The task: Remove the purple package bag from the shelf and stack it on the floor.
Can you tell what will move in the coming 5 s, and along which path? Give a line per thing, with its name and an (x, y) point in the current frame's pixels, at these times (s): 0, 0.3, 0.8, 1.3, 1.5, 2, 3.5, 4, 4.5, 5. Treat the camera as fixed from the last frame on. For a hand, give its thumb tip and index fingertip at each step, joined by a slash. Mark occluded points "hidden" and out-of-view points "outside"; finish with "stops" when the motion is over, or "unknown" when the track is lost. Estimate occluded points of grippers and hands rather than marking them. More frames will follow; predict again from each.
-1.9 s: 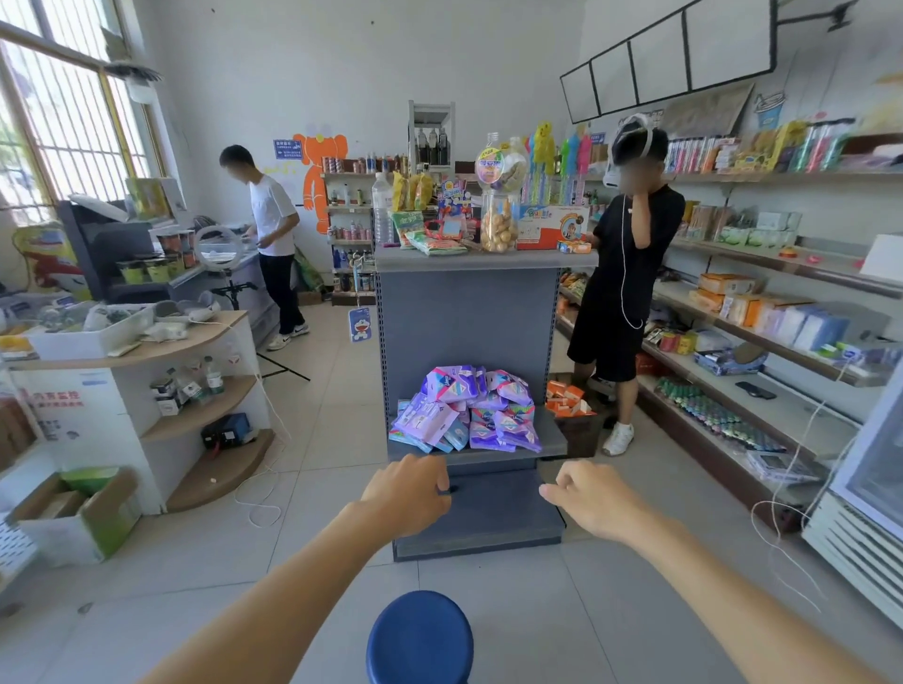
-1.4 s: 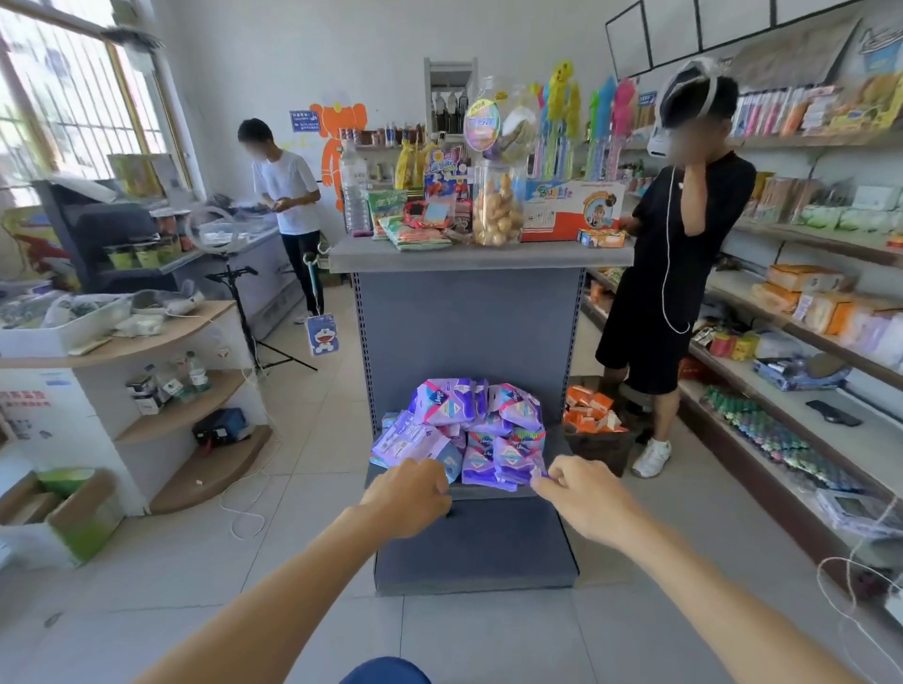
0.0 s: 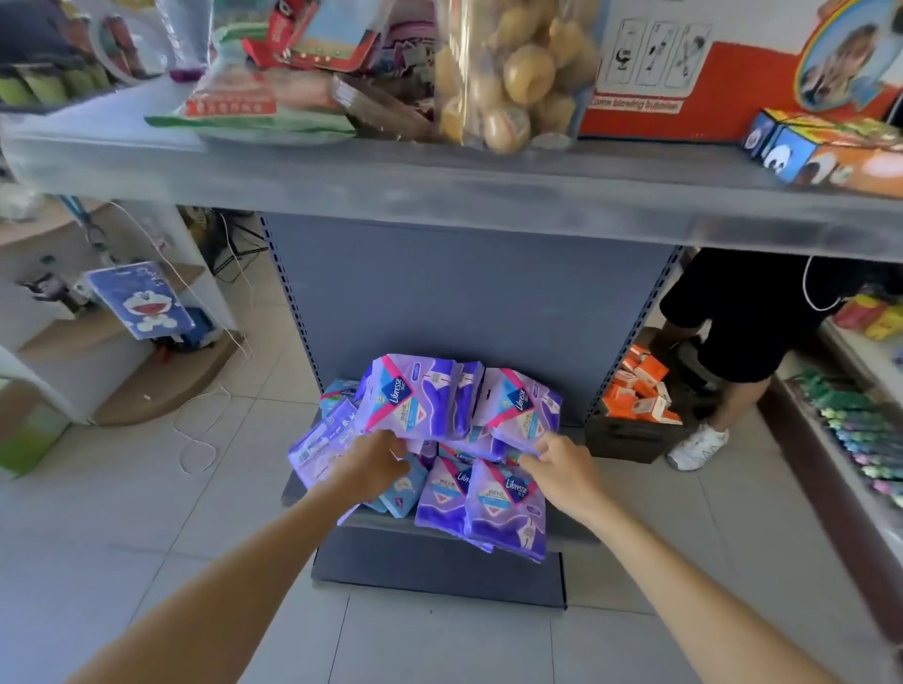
purple Libresse bag: (325, 451) (325, 451) (325, 451) (343, 457) (341, 453) (313, 454) hidden hidden hidden hidden
purple Libresse bag: (406, 396) (406, 396) (406, 399) (411, 400) (412, 397) (398, 413) outside outside outside outside
left hand: (404, 459)/(401, 453) (416, 446)/(412, 460) (355, 537)/(341, 494) (321, 534)/(348, 464) (329, 505)/(343, 460) (289, 435)/(300, 435) outside outside/(532, 681) outside/(527, 681) outside/(551, 683)
right hand: (515, 450)/(529, 453) (487, 437)/(498, 437) (423, 408)/(435, 386) (418, 407)/(439, 356) (421, 405)/(445, 367) (404, 425)/(421, 401) outside outside outside outside

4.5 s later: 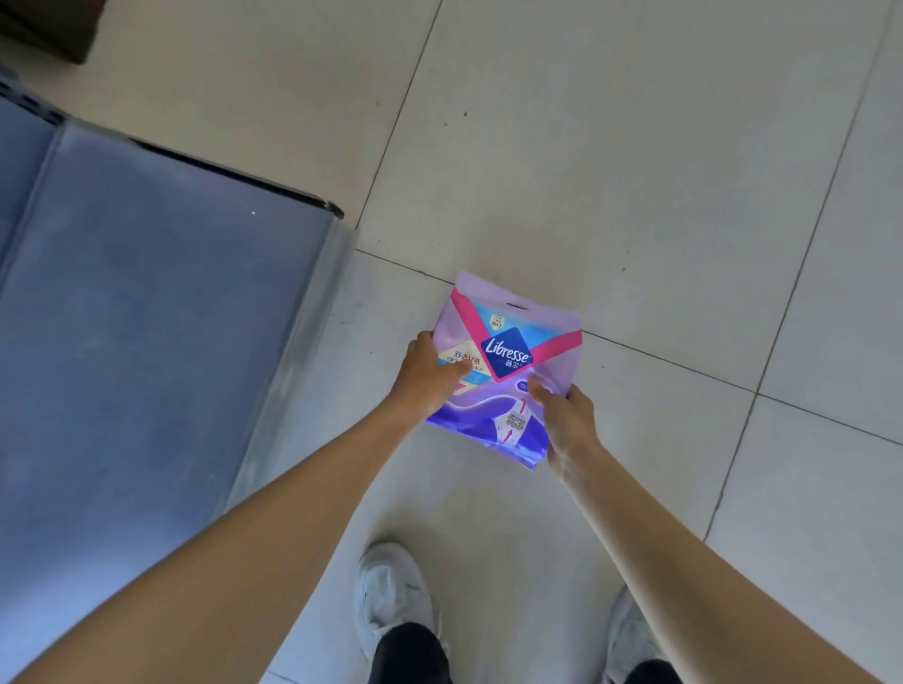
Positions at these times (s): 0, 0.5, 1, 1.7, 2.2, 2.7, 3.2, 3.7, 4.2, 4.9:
left hand: (470, 362)/(446, 346) (459, 351)/(439, 322) unknown
right hand: (520, 381)/(528, 381) (592, 357)/(611, 342) unknown

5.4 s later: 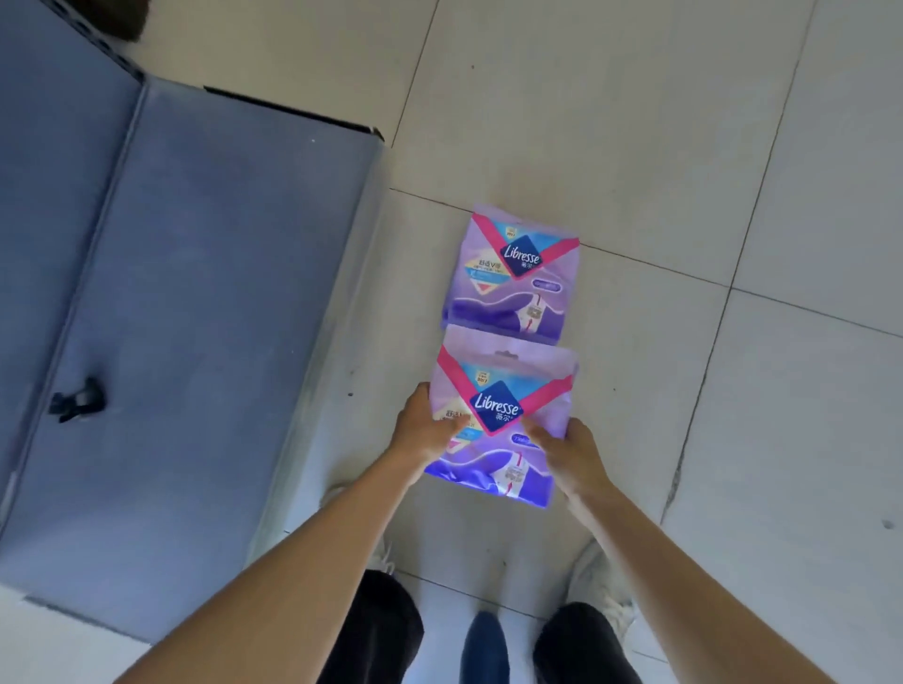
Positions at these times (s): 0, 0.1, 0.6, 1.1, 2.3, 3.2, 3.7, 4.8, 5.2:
purple Libresse bag: (498, 416) (493, 406) (485, 394) (468, 395) stops
purple Libresse bag: outside outside outside outside outside hidden hidden (747, 80) (584, 212)
left hand: (475, 417)/(454, 395) (471, 406)/(449, 386) (459, 394)/(436, 374) (426, 253)/(413, 240) unknown
right hand: (515, 420)/(523, 430) (508, 408)/(514, 414) (503, 397)/(521, 411) (506, 303)/(522, 289) unknown

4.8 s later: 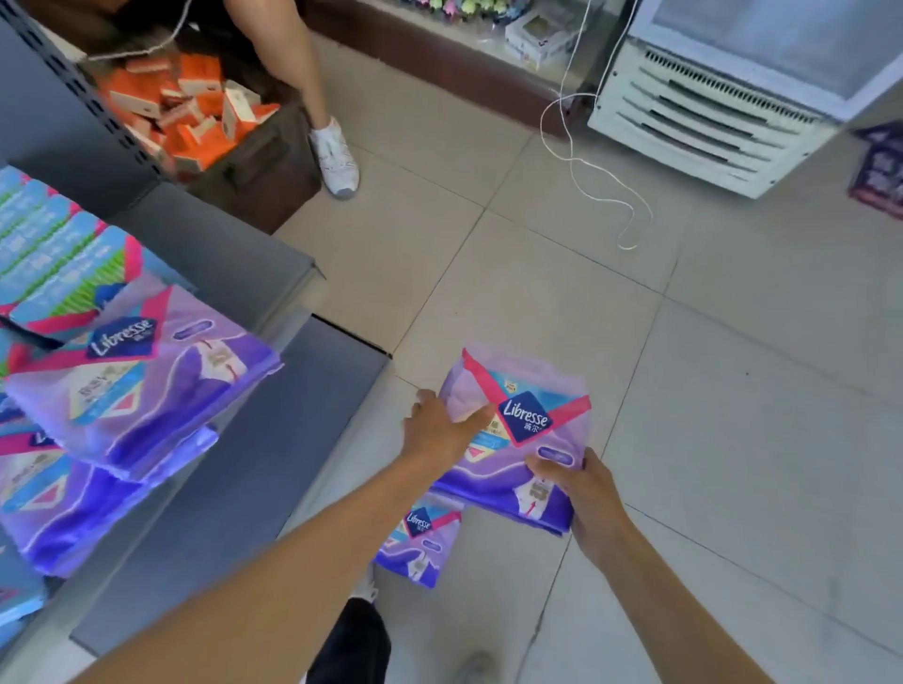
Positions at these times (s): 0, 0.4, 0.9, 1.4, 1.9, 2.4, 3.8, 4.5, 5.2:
purple Libresse bag: (514, 440) (483, 441) (464, 450) (464, 443) (450, 444) stops
purple Libresse bag: (144, 374) (144, 374) (144, 374) (144, 374) (144, 374) (144, 374) outside outside (192, 354)
purple Libresse bag: outside outside outside outside outside outside outside outside (305, 434)
left hand: (499, 399)/(449, 403) (464, 430)/(444, 417) (451, 442)/(438, 435) (445, 423)/(425, 416) (421, 342)/(425, 348) outside/(7, 418) outside outside outside/(39, 345)
right hand: (523, 462)/(540, 445) (483, 453)/(500, 446) (463, 461)/(477, 456) (477, 446)/(508, 447) (447, 354)/(451, 333) (108, 371)/(105, 319) outside outside (176, 365)/(184, 352)

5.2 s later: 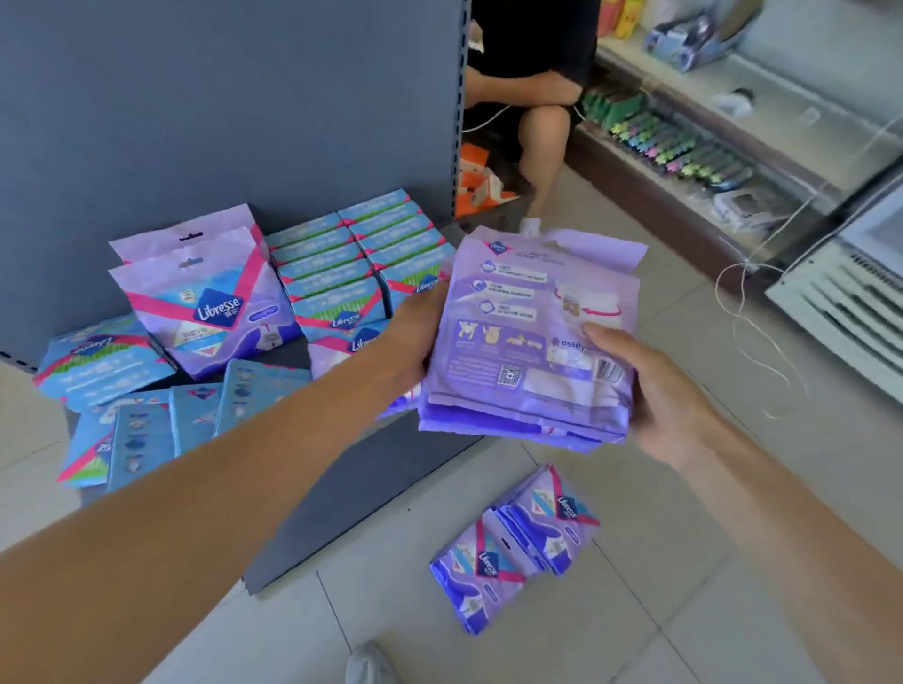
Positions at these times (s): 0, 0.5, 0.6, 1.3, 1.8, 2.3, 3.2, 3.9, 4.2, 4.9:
purple Libresse bag: (536, 336) (632, 544) (609, 563) (498, 573) (496, 575) (481, 557) stops
purple Libresse bag: (515, 423) (587, 605) (559, 621) hidden hidden hidden hidden hidden hidden hidden
purple Libresse bag: (209, 307) (209, 307) (209, 307) (209, 307) (209, 307) (209, 307) (209, 307) (249, 314) (256, 308) (356, 208)
left hand: (464, 273)/(483, 298) (643, 553)/(583, 498) (606, 565)/(551, 515) (487, 567)/(472, 539) (484, 571)/(460, 524) (529, 510)/(509, 469) (179, 353)/(151, 325) (166, 310)/(139, 288) (131, 289)/(136, 282) (93, 274)/(84, 256)
right hand: (580, 337)/(553, 333) (673, 575)/(653, 545) (644, 593)/(629, 561) (500, 575)/(507, 568) (495, 580)/(498, 581) (545, 512)/(560, 508) (306, 340)/(323, 331) (250, 280)/(258, 263) (256, 293)/(263, 262) (289, 237)/(327, 205)

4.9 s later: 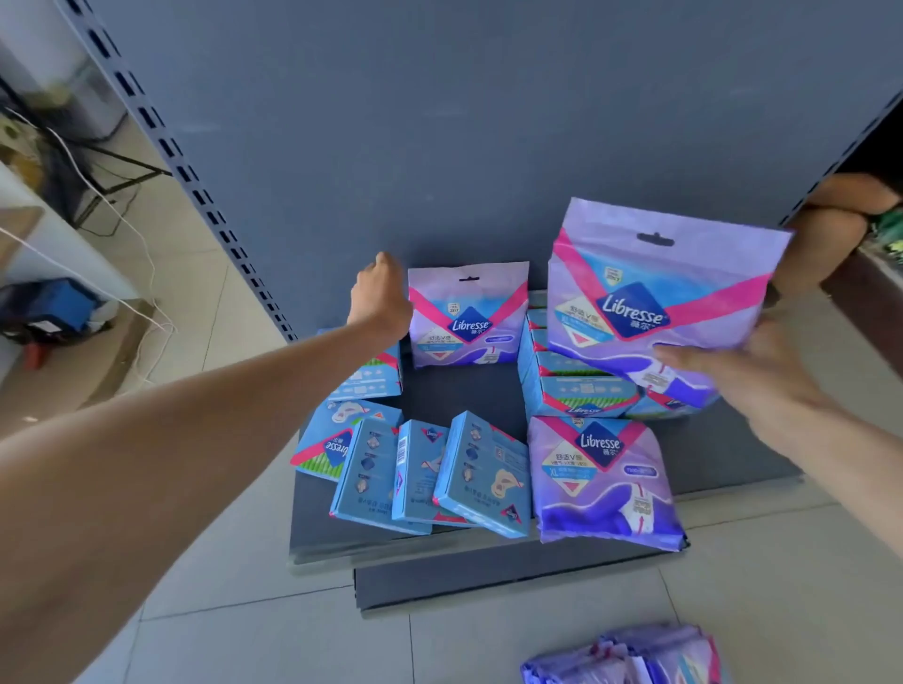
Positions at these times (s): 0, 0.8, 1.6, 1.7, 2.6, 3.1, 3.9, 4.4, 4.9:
purple Libresse bag: (652, 303) (686, 313) outside outside outside outside outside outside hidden
purple Libresse bag: (468, 315) (472, 291) outside outside hidden hidden hidden hidden hidden
left hand: (393, 297)/(389, 277) (428, 280)/(412, 275) outside outside outside outside outside outside (721, 522)/(666, 459)
right hand: (640, 351)/(664, 312) (682, 360)/(691, 311) outside outside outside outside outside outside (805, 486)/(782, 439)

